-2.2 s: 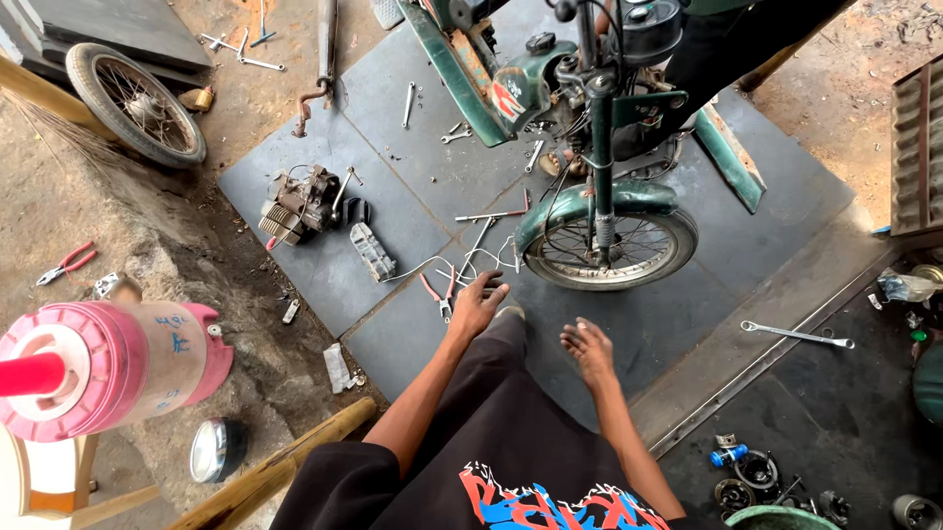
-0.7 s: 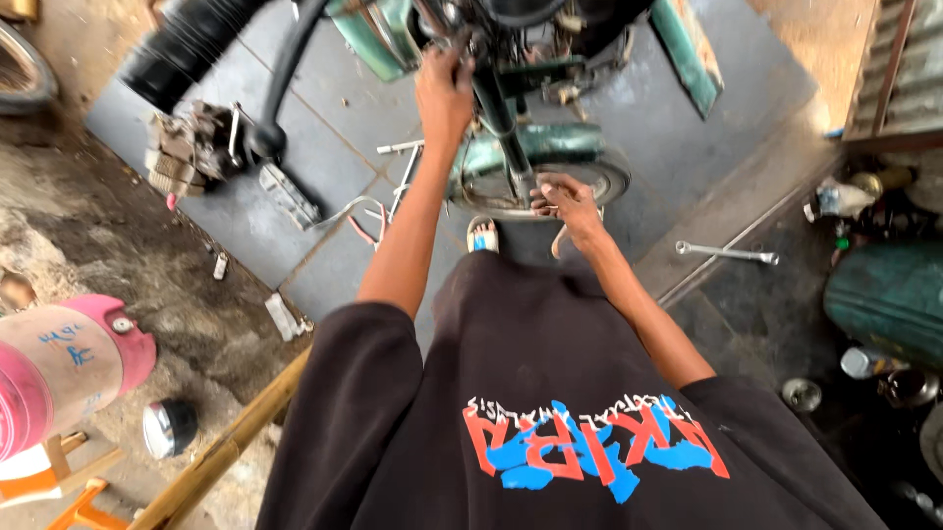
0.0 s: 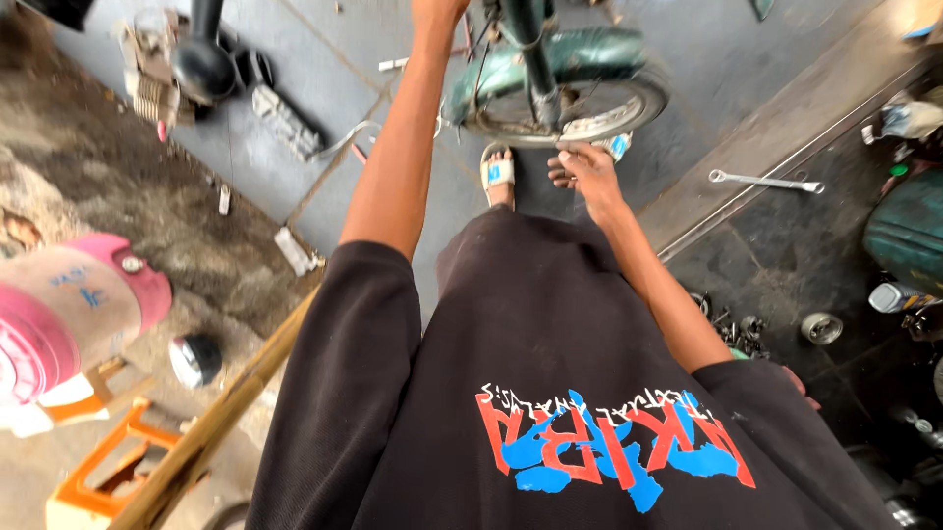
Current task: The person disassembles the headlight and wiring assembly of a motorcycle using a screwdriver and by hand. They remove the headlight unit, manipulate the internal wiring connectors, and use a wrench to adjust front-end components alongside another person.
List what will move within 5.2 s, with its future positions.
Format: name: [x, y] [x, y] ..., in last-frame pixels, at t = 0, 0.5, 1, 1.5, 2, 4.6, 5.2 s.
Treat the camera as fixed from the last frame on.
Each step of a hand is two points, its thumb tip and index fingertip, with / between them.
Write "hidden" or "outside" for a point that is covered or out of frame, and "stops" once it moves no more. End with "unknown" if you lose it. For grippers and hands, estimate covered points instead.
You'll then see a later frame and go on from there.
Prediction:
green motorcycle: [513, 41] [528, 62] outside outside outside outside outside
right hand: [564, 159]/[558, 152] [565, 183]/[560, 180] [610, 154]/[607, 154] [724, 52]/[723, 56] [667, 67]/[665, 65] outside outside

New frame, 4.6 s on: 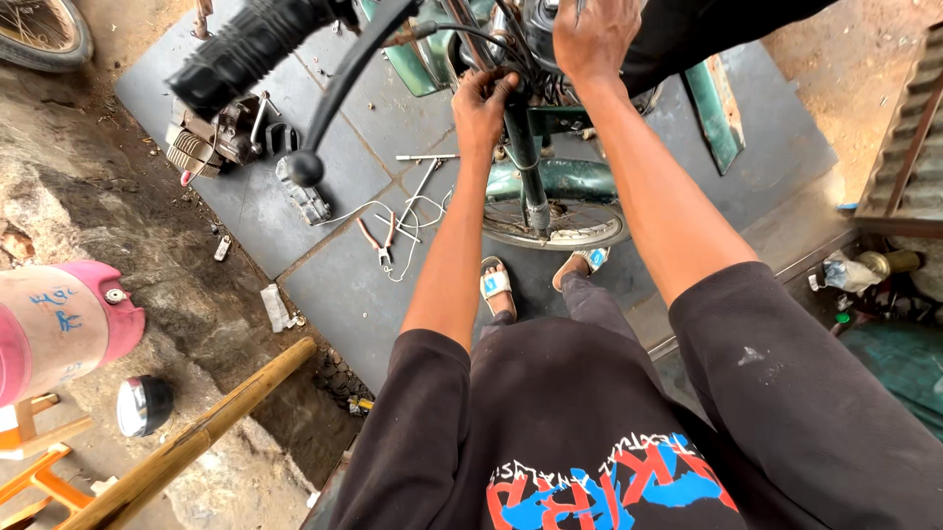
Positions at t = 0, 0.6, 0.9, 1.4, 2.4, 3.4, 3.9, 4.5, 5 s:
green motorcycle: [523, 110] [526, 109] [519, 106] [513, 105] stops
left hand: [516, 78]/[501, 72] [515, 90]/[505, 84] [510, 88]/[500, 80] [508, 88]/[496, 84] [500, 88]/[485, 82] [497, 87]/[485, 81] [504, 81]/[490, 81] [503, 91]/[492, 77] [510, 130]/[481, 75]
right hand: outside [578, 8]/outside [543, 35]/[575, 2] [540, 94]/outside [538, 86]/outside [535, 86]/[539, 3] [537, 81]/outside [540, 77]/outside [544, 72]/outside

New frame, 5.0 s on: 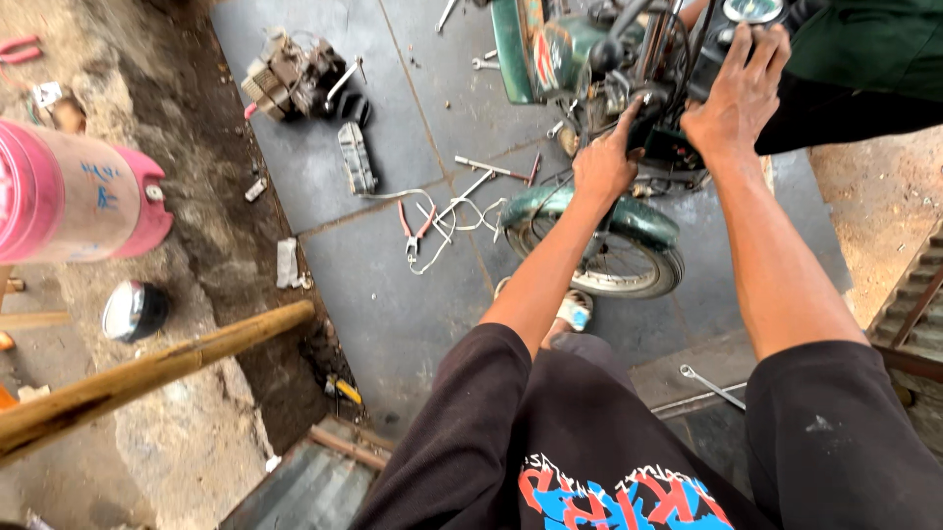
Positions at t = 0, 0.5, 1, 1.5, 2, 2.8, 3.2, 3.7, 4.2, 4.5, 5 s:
silver ring wrench: [445, 15] hidden hidden hidden hidden hidden [396, 169] [372, 304] [451, 292] [477, 272] [521, 183]
green motorcycle: [645, 125] [619, 137] [608, 141] [627, 146] stops
left hand: [642, 152]/[636, 93] [491, 330]/[474, 319] [394, 395]/[390, 393] [328, 270]/[322, 265] [346, 244]/[350, 242] [349, 231]/[356, 233] [341, 211]/[348, 209] [349, 298]/[361, 289] [449, 282]/[466, 266] [511, 237]/[526, 223] [584, 127]/[584, 115]
right hand: [697, 106]/[745, 36] [671, 105]/[694, 70] [657, 103]/[696, 53] [542, 201]/[570, 188] [437, 199]/[442, 194] [450, 102]/[455, 102] [400, 175]/[404, 178] [361, 290]/[361, 292] [414, 314]/[416, 308] [458, 283]/[456, 279] [515, 201]/[515, 197]

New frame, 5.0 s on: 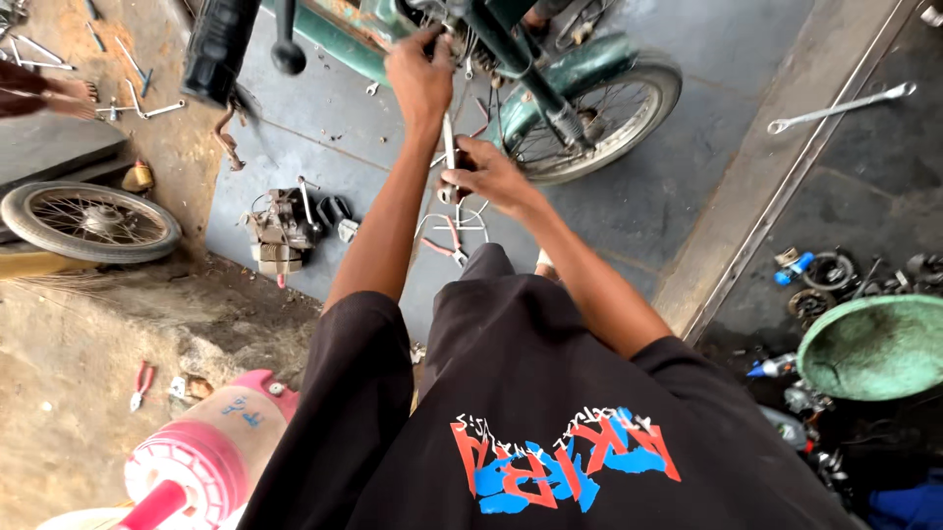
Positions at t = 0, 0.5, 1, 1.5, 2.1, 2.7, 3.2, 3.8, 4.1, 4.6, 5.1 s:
silver ring wrench: [449, 140] [431, 71] [439, 46] [437, 53] [501, 33] [527, 105] [519, 15] outside [462, 57] [485, 15] outside
left hand: [445, 31]/[435, 19] outside outside outside outside [531, 82]/[507, 80] [500, 19]/outside outside outside outside [501, 16]/outside
right hand: [446, 171]/[443, 166] [434, 76]/[429, 76] [442, 83]/[435, 67] [437, 60]/[429, 52] [503, 56]/[494, 61] [551, 18]/[530, 57] [510, 30]/[508, 12] outside outside/[473, 1] [485, 78]/[474, 80] [468, 95]/[463, 97]

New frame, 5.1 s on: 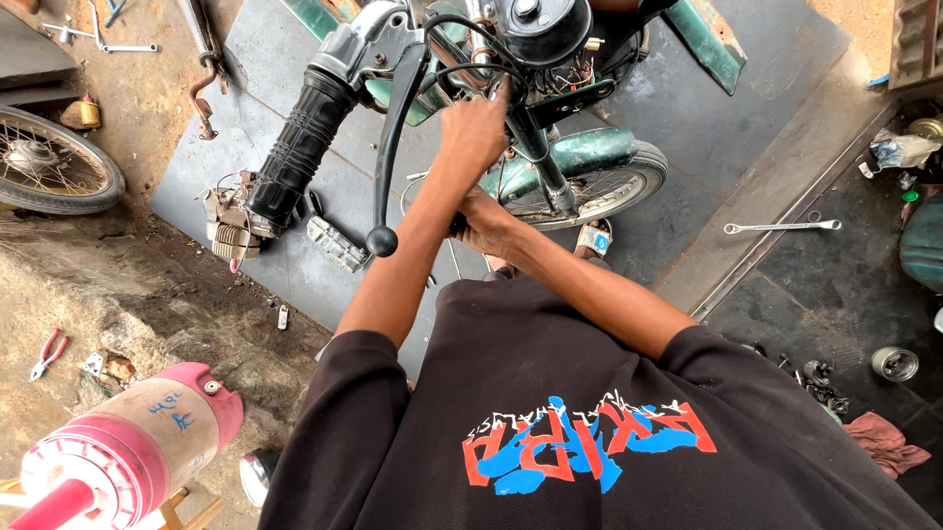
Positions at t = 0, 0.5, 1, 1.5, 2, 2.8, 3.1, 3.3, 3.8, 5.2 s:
silver ring wrench: [498, 91] [489, 130] [481, 168] [471, 182] [461, 197] [477, 170] [480, 164] [486, 158] [480, 150] [499, 148]
green motorcycle: [528, 100] [528, 100] [528, 100] [528, 100] [528, 100] [528, 100] [484, 124] [475, 128] [478, 124] [487, 96]
left hand: [485, 126]/[499, 77] [480, 112]/[507, 67] [495, 114]/[496, 87] [470, 119]/[495, 74] [475, 118]/[473, 116] [469, 108]/[463, 107] [465, 109]/[462, 109] [464, 106]/[456, 109] [465, 99]/[451, 102] [461, 80]/[458, 69]
right hand: [442, 194]/[437, 194] [418, 179]/[408, 176] [476, 196]/[466, 204] [418, 187]/[410, 181] [454, 205]/[445, 218] [470, 185]/[471, 193] [472, 186]/[463, 189] [484, 179]/[467, 184] [481, 169]/[469, 168] [528, 185]/[518, 179]

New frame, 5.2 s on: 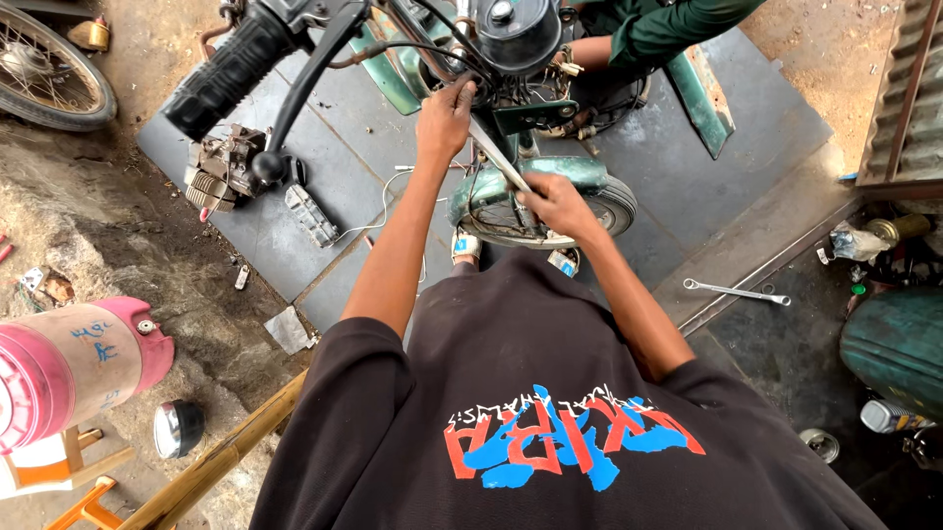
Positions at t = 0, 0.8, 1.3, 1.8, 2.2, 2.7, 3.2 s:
silver ring wrench: [497, 156] [630, 147] [569, 141] [539, 210] [459, 190] [420, 134] [437, 136]
green motorcycle: [494, 106] [520, 100] [495, 86] [495, 86] [495, 86] [449, 62] [463, 46]
left hand: [471, 86]/[470, 76] [487, 83]/[479, 70] [509, 169]/[496, 148] [531, 183]/[500, 183] [463, 175]/[480, 185] [430, 118]/[450, 127] [446, 120]/[461, 131]
right hand: [518, 195]/[510, 188] [621, 177]/[613, 180] [585, 158]/[584, 149] [557, 228]/[548, 226] [544, 144]/[541, 153] [474, 33]/[475, 17] outside

